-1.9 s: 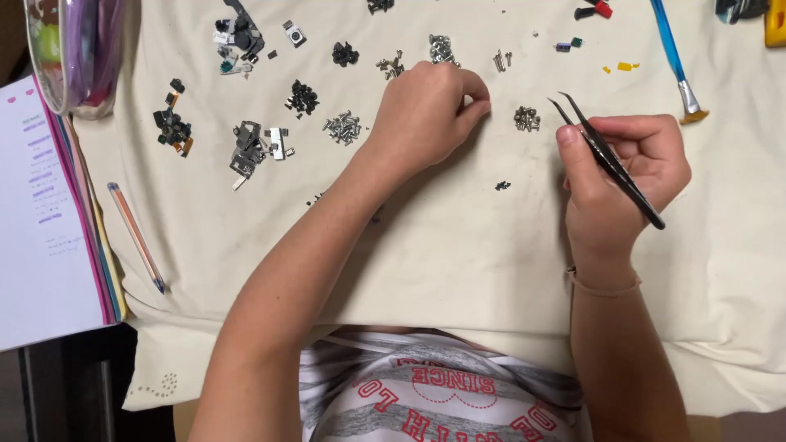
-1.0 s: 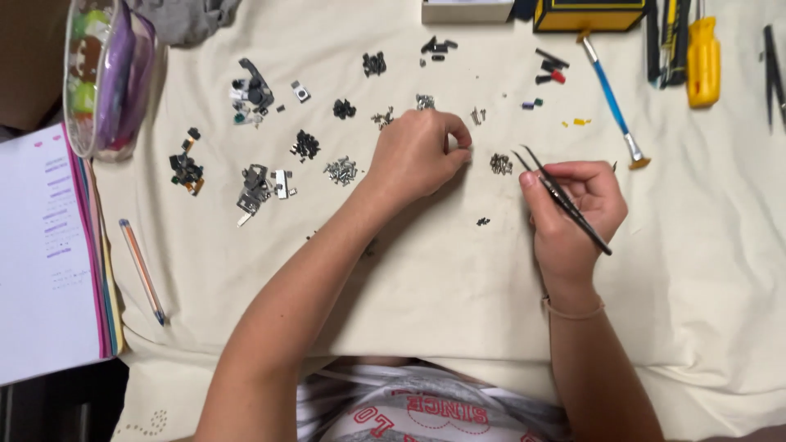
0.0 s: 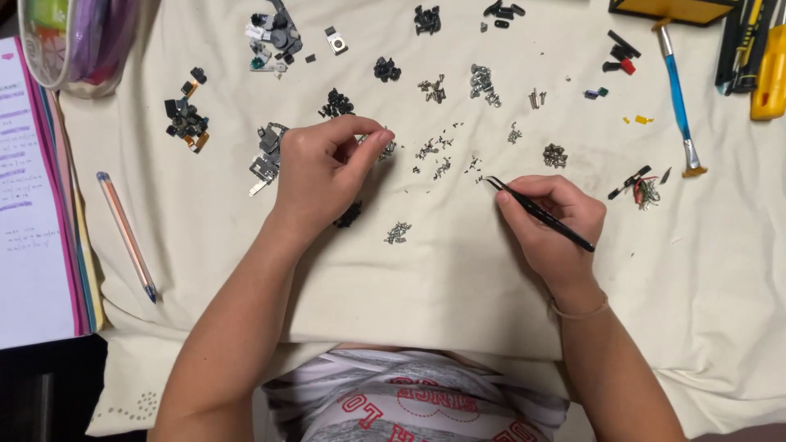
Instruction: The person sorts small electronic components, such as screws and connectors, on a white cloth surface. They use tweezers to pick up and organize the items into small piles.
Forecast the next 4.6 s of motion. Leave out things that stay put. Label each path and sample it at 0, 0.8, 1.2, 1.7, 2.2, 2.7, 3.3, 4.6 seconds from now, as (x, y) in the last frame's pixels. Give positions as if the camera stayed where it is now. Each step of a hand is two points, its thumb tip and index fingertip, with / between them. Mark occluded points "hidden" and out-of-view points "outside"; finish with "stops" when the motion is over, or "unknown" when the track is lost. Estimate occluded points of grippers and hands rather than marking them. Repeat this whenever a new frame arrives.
black curved-tip tweezers: (543, 215) (578, 212) (591, 254) (526, 226) (520, 223) (523, 223) (579, 273) (516, 227)
right hand: (503, 192)/(515, 189) (540, 183)/(553, 191) (551, 226)/(565, 236) (491, 193)/(503, 196) (488, 193)/(499, 200) (493, 195)/(506, 200) (545, 238)/(561, 246) (483, 198)/(496, 204)

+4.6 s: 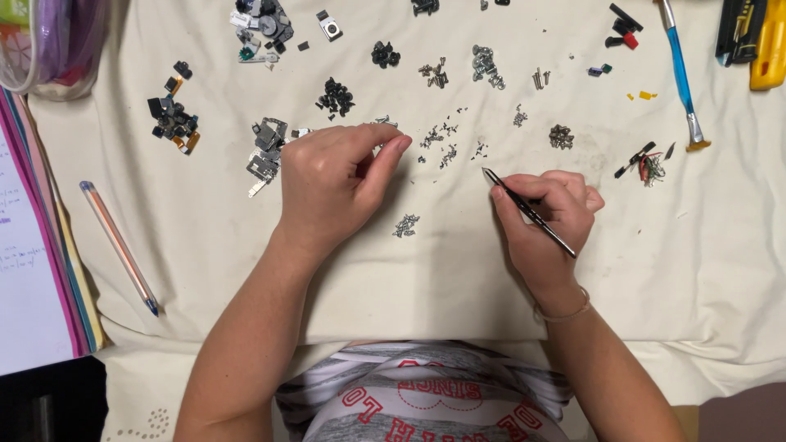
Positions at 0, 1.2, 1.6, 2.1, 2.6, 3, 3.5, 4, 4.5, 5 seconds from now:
black curved-tip tweezers: (531, 212) (540, 192) (546, 195) (543, 194) (590, 216) (596, 246) (558, 195) (527, 193) stops
left hand: (398, 138)/(400, 138) (422, 158)/(420, 154) (421, 158)/(419, 154) (420, 158)/(417, 154) (423, 156)/(416, 160) (421, 157)/(418, 161) (421, 159)/(419, 153) stops
right hand: (494, 185)/(509, 190) (500, 171)/(515, 168) (504, 176)/(517, 169) (499, 175)/(511, 172) (548, 191)/(563, 189) (556, 225)/(575, 217) (513, 171)/(535, 161) (485, 172)/(497, 168) stops

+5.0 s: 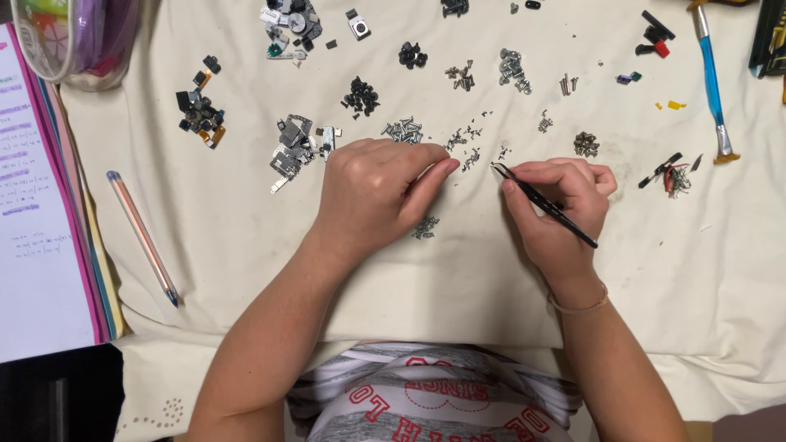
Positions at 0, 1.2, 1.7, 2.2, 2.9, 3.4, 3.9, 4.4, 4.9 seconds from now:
black curved-tip tweezers: (545, 206) (553, 206) (565, 209) (629, 204) (580, 235) (505, 187) (499, 189) (611, 164) (561, 190)
left hand: (450, 161)/(447, 157) (448, 164)/(447, 157) (448, 165)/(444, 159) (447, 161)/(442, 167) (421, 153)/(435, 146) (396, 131)/(410, 123) (396, 130)/(410, 122) (404, 136)/(416, 134) (405, 135)/(416, 132)
right hand: (504, 177)/(522, 180) (511, 180)/(530, 183) (524, 181)/(538, 187) (590, 171)/(600, 175) (531, 208)/(557, 206) (462, 161)/(473, 167) (456, 162)/(467, 168) (579, 131)/(581, 137) (522, 167)/(530, 172)

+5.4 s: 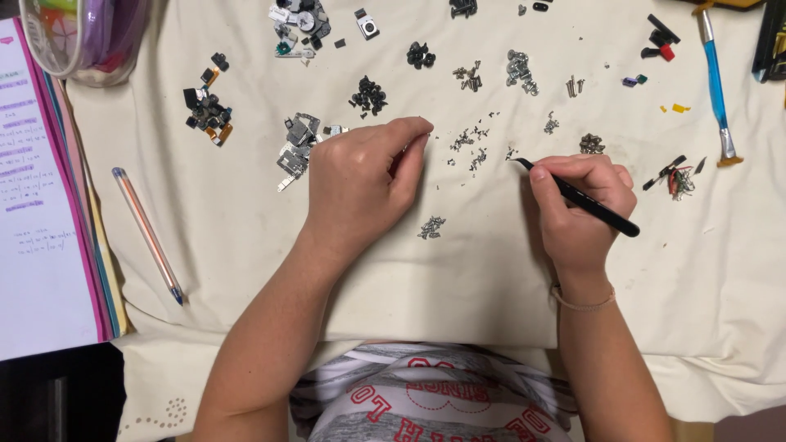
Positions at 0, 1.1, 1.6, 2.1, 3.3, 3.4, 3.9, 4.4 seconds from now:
black curved-tip tweezers: (577, 196) (593, 189) (624, 169) (626, 253) (616, 168) (620, 169) (623, 250) (507, 227)
left hand: (412, 136)/(424, 136) (416, 135)/(427, 130) (416, 139)/(426, 133) (425, 141)/(436, 141) (433, 142)/(437, 144) (434, 143)/(441, 142) (427, 140)/(438, 142) (412, 138)/(419, 134)
right hand: (539, 166)/(546, 181) (553, 154)/(564, 165) (591, 135)/(594, 142) (587, 221)/(598, 232) (572, 141)/(588, 147) (575, 142)/(593, 148) (583, 219)/(595, 227) (469, 202)/(480, 203)

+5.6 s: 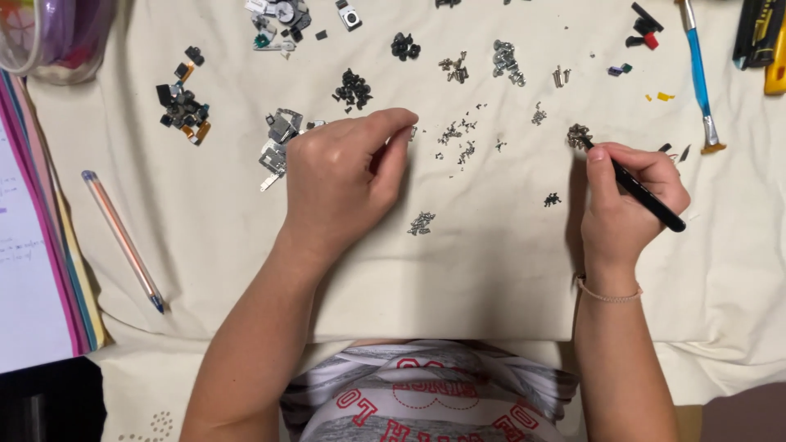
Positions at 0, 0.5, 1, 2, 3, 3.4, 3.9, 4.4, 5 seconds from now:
black curved-tip tweezers: (632, 185) (600, 162) (520, 209) (520, 209) (534, 210) (515, 212) stops
right hand: (600, 145)/(607, 155) (566, 129)/(574, 136) (480, 183)/(490, 185) (485, 178)/(491, 189) (491, 184)/(507, 187) (470, 195)/(482, 197) stops

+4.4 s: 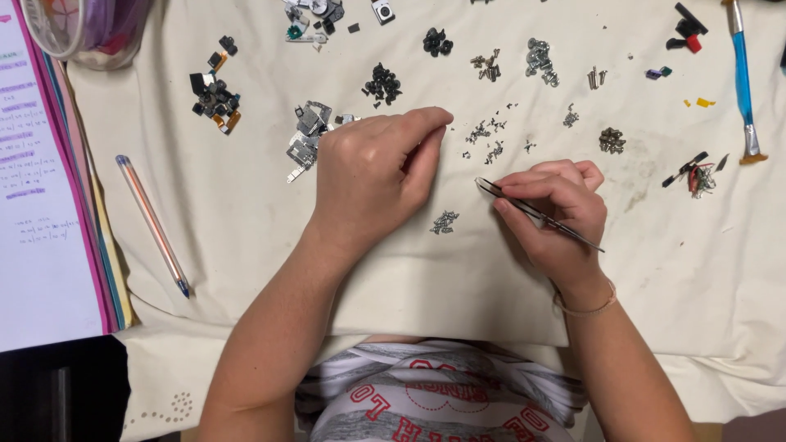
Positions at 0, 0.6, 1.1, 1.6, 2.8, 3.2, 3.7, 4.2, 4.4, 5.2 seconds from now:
black curved-tip tweezers: (540, 216) (540, 216) (632, 174) (581, 200) (624, 175) (588, 193) stops
left hand: (430, 124)/(442, 120) (428, 127)/(440, 123) (458, 177)/(465, 173) (429, 149)/(459, 146) (437, 147)/(460, 147) (436, 146)/(461, 148) (435, 147)/(461, 146) (452, 179)/(486, 174) (455, 180)/(484, 178) (449, 190)/(494, 174)
right hand: (494, 197)/(505, 198) (494, 197)/(506, 198) (595, 143)/(606, 146) (542, 174)/(556, 178) (588, 145)/(599, 145) (546, 171)/(562, 172) (546, 168)/(557, 169) (545, 173)/(558, 172) stops

